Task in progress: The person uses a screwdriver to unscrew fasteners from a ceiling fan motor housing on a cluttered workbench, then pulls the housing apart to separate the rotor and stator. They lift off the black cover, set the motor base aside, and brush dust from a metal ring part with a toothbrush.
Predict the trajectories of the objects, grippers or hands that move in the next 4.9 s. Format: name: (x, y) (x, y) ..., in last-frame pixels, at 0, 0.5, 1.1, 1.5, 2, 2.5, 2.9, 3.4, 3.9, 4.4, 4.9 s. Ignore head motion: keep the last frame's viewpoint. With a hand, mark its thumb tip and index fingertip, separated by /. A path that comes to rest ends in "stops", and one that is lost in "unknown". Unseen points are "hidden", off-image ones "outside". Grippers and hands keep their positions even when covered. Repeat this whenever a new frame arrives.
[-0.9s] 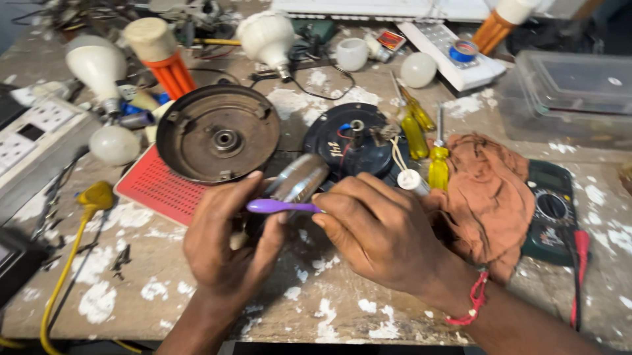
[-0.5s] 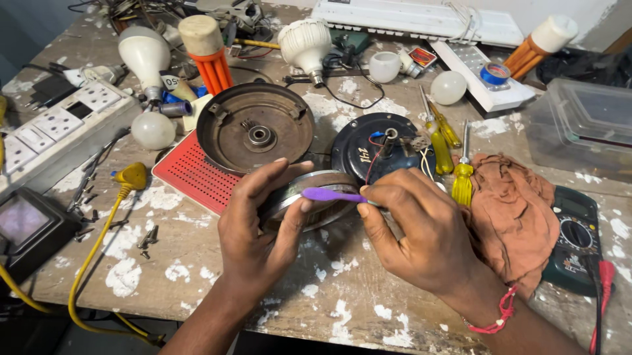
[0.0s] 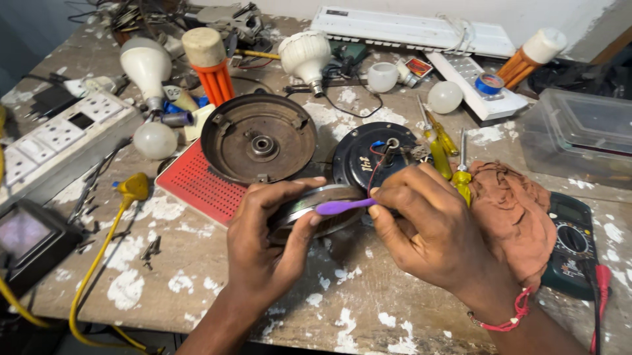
purple toothbrush: (360, 203) (358, 202) (371, 203) (367, 210) (363, 234) (365, 218) (358, 220) (363, 208) (378, 204) (395, 195) (391, 221)
metal rotor ring: (318, 211) (320, 220) (325, 214) (320, 211) (325, 212) (323, 211) (321, 213) (328, 215) (331, 218) (336, 217) (338, 235)
left hand: (317, 212)/(296, 187) (318, 223)/(299, 200) (312, 211)/(295, 184) (311, 204)/(290, 183) (357, 266)/(319, 181) (348, 243)/(312, 188) (330, 239)/(314, 195) (310, 235)/(309, 195) (302, 223)/(308, 190) (305, 215)/(316, 182) (307, 239)/(334, 199)
right hand: (377, 209)/(384, 199) (376, 209)/(382, 201) (382, 213)/(395, 208) (382, 219)/(391, 209) (374, 245)/(372, 228) (378, 222)/(382, 207) (374, 223)/(381, 213) (377, 218)/(385, 208) (390, 215)/(397, 207) (410, 204)/(414, 195) (398, 226)/(405, 209)

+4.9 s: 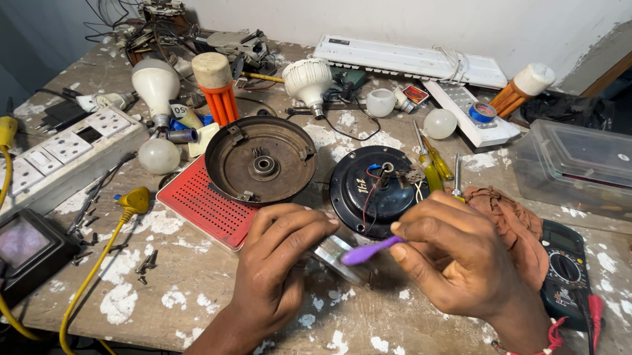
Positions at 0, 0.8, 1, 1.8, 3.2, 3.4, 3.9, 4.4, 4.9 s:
purple toothbrush: (384, 245) (364, 242) (386, 258) (370, 238) (368, 251) (358, 225) (357, 220) (364, 230) (365, 235)
metal rotor ring: (332, 256) (344, 269) (338, 260) (344, 264) (325, 261) (328, 265) (324, 266) (328, 255) (328, 257)
left hand: (301, 259)/(329, 221) (319, 253)/(342, 228) (309, 247)/(333, 221) (315, 244)/(342, 221) (346, 290)/(320, 209) (348, 305)/(314, 202) (342, 309)/(316, 210) (353, 298)/(314, 199) (362, 311)/(319, 195)
right hand: (392, 250)/(398, 233) (376, 248)/(387, 233) (396, 258)/(406, 246) (382, 250)/(391, 229) (381, 256)/(391, 240) (368, 235)/(381, 225) (364, 232)/(382, 227) (374, 242)/(388, 233) (377, 242)/(389, 233)

